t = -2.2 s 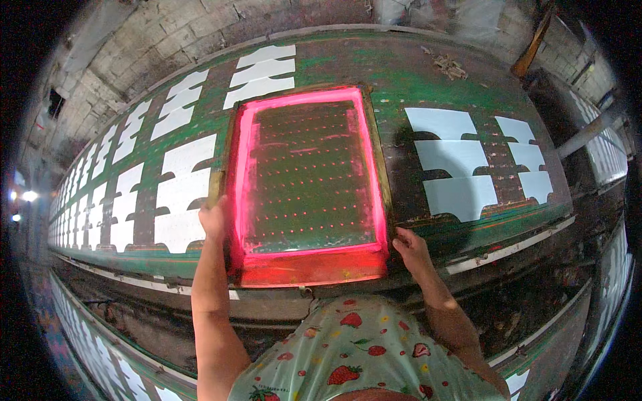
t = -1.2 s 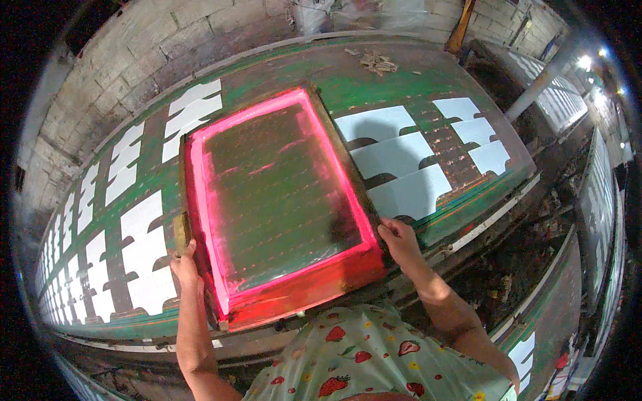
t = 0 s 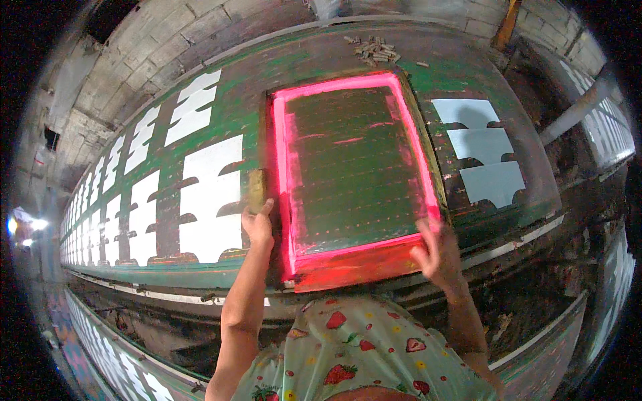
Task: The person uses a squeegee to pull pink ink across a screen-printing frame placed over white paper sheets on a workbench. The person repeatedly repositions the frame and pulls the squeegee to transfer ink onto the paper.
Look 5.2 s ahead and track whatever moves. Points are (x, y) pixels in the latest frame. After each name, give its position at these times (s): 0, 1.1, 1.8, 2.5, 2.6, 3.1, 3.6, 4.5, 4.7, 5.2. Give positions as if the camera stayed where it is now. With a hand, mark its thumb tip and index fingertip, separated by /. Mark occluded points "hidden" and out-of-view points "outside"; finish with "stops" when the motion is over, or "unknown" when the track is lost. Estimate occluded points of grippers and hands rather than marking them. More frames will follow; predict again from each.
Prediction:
wooden screen-printing frame with pink ink: (351, 175) (335, 176) (343, 172) (344, 169) (344, 171) (344, 176) (350, 182) (354, 178) (354, 175) (360, 170)
red ink-stained squeegee: (361, 268) (368, 253) (344, 120) (340, 93) (342, 98) (360, 179) (367, 252) (369, 265) stops
left hand: (271, 200)/(263, 199) (272, 196)/(262, 192) (257, 207)/(252, 204) (255, 211)/(252, 209) (254, 210)/(252, 209) (260, 199)/(257, 198) (267, 192)/(258, 191) (269, 199)/(260, 202) (269, 200)/(264, 200) (264, 202)/(259, 202)
right hand: (419, 249)/(423, 226) (384, 261)/(365, 247) (353, 122)/(338, 116) (341, 94)/(332, 91) (341, 97)/(333, 96) (362, 179)/(355, 176) (364, 259)/(358, 245) (447, 221)/(446, 214) (444, 223)/(443, 217) (458, 211)/(450, 220)

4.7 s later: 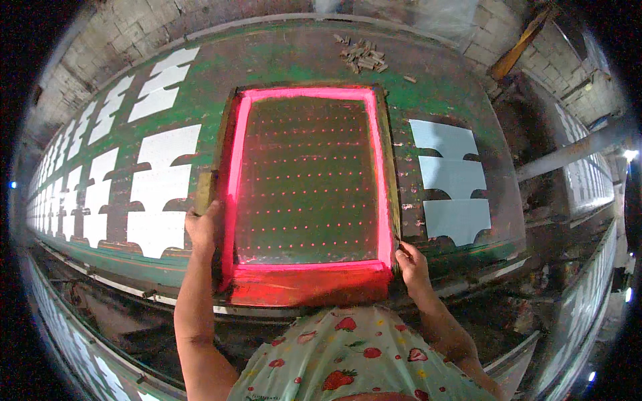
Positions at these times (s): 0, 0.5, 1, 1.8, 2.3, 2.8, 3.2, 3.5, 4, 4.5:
wooden screen-printing frame with pink ink: (308, 188) (314, 185) (397, 180) (462, 186) (450, 185) (454, 185) (455, 192) (455, 186) (448, 181) (445, 178)
red ink-stained squeegee: (309, 286) (313, 287) (399, 272) (464, 264) (460, 262) (465, 248) (463, 258) (459, 209) (440, 121) (441, 108)
left hand: (216, 201)/(211, 200) (211, 202)/(207, 201) (288, 188)/(276, 187) (391, 195)/(378, 191) (393, 193)/(376, 191) (397, 191)/(375, 189) (390, 189)/(372, 182) (387, 193)/(370, 186) (373, 203)/(363, 198) (378, 202)/(370, 200)
right hand: (397, 252)/(397, 245) (413, 245)/(404, 252) (465, 230)/(462, 224) (503, 236)/(503, 227) (478, 274)/(470, 261) (474, 254)/(465, 245) (468, 262)/(460, 249) (461, 216)/(453, 202) (442, 124)/(432, 114) (440, 109)/(432, 103)

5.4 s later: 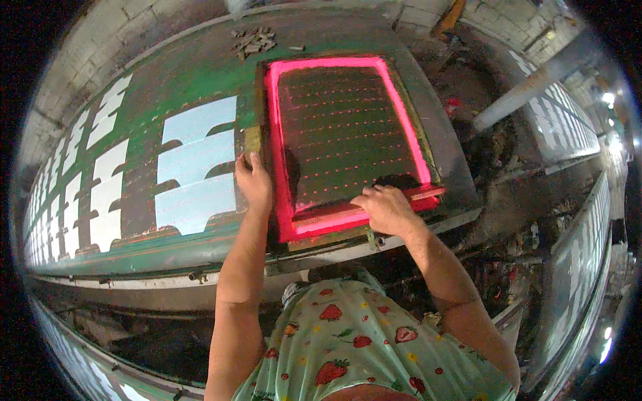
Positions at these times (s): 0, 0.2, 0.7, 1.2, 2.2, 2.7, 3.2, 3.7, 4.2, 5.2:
wooden screen-printing frame with pink ink: (346, 140) (345, 141) (355, 139) (350, 140) (489, 108) (571, 149) (577, 174) (564, 141) (547, 113) (539, 113)
red ink-stained squeegee: (371, 209) (373, 219) (364, 220) (357, 225) (477, 200) (546, 212) (554, 205) (558, 176) (553, 145) (551, 152)
left hand: (255, 153)/(244, 154) (262, 153)/(246, 152) (256, 156)/(245, 159) (247, 161)/(240, 161) (390, 80)/(369, 79) (538, 107)/(524, 87) (559, 136)/(555, 126) (543, 115)/(539, 109) (529, 98)/(519, 91) (530, 115)/(523, 112)
right hand: (367, 211)/(358, 200) (354, 235)/(355, 210) (429, 196)/(431, 179) (421, 195)/(419, 190) (521, 192)/(513, 188) (557, 235)/(552, 228) (567, 259)/(564, 250) (582, 206)/(578, 205) (564, 143)/(561, 143) (556, 145)/(553, 146)

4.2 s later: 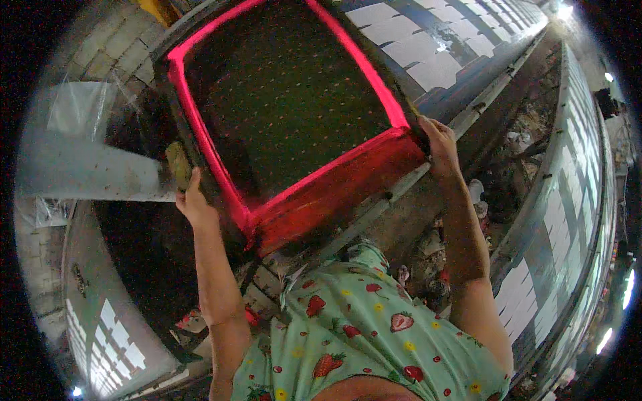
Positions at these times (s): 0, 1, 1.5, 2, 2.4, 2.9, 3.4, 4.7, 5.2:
wooden screen-printing frame with pink ink: (291, 115) (303, 108) (305, 116) (302, 121) (299, 121) (300, 117) (295, 119) (302, 120) (302, 119)
red ink-stained squeegee: (341, 192) (368, 184) (365, 187) (362, 175) (363, 180) (295, 101) (256, 54) (361, 175) (367, 185)
left hand: (196, 170)/(184, 171) (236, 183)/(223, 187) (240, 182)/(231, 185) (232, 179)/(223, 186) (232, 180)/(224, 184) (228, 191)/(229, 193) (225, 205)/(226, 207) (226, 176)/(224, 189) (231, 181)/(221, 187)
right hand: (422, 123)/(416, 123) (416, 121)/(415, 121) (393, 186)/(371, 180) (379, 171)/(356, 166) (379, 178)/(353, 171) (304, 100)/(285, 96) (257, 54)/(252, 54) (368, 177)/(350, 168) (381, 186)/(369, 171)

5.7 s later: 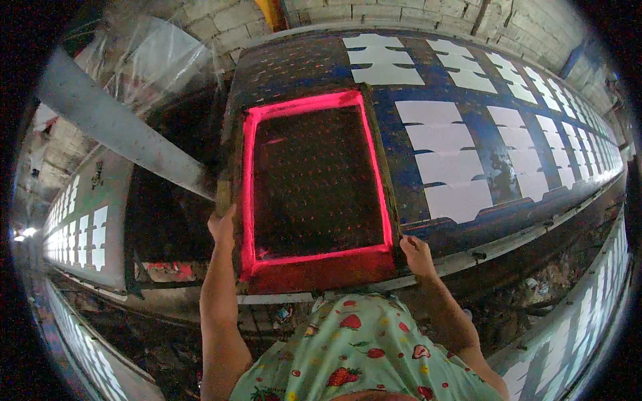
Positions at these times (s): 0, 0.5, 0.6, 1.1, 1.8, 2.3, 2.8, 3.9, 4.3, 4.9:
wooden screen-printing frame with pink ink: (313, 185) (315, 183) (319, 181) (392, 166) (446, 164) (438, 165) (449, 168) (440, 164) (437, 163) (439, 171)
red ink-stained squeegee: (321, 272) (322, 275) (325, 272) (406, 250) (464, 245) (468, 238) (471, 239) (427, 109) (424, 96) (444, 140)
left hand: (232, 205)/(225, 205) (231, 209)/(224, 207) (229, 205)/(221, 204) (300, 187)/(284, 186) (385, 183)/(371, 182) (381, 184)/(361, 189) (383, 178)/(366, 175) (372, 191)/(363, 187) (370, 196)/(360, 194) (364, 189)/(354, 191)
right hand: (401, 241)/(402, 243) (407, 238)/(403, 241) (411, 235)/(406, 236) (468, 214)/(466, 211) (506, 212)/(504, 207) (481, 249)/(472, 234) (475, 245)/(466, 235) (428, 112)/(418, 103) (427, 98)/(418, 92) (443, 142)/(438, 138)

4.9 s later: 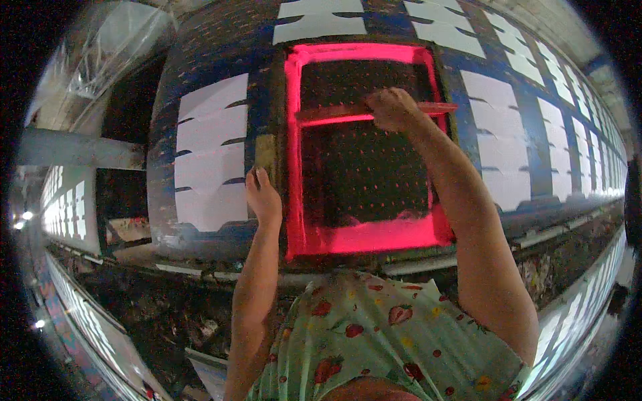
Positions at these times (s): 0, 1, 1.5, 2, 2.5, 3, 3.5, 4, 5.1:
wooden screen-printing frame with pink ink: (366, 148) (367, 150) (368, 146) (375, 148) (431, 138) (493, 147) (485, 150) (498, 151) (497, 148)
red ink-stained squeegee: (377, 109) (377, 245) (369, 239) (376, 249) (431, 236) (495, 227) (482, 229) (508, 220) (495, 118)
left hand: (257, 171)/(255, 169) (275, 159)/(252, 158) (266, 158)/(245, 161) (268, 167)/(251, 169) (318, 146)/(304, 140) (431, 157)/(404, 151) (440, 158)/(412, 155) (447, 152)/(425, 150) (441, 159)/(424, 153)
right hand: (375, 113)/(370, 106) (373, 267)/(371, 245) (450, 222)/(449, 213) (459, 221)/(454, 215) (499, 207)/(496, 200) (531, 205)/(528, 201) (532, 220)/(536, 208) (513, 229)/(509, 215) (500, 122)/(494, 112)

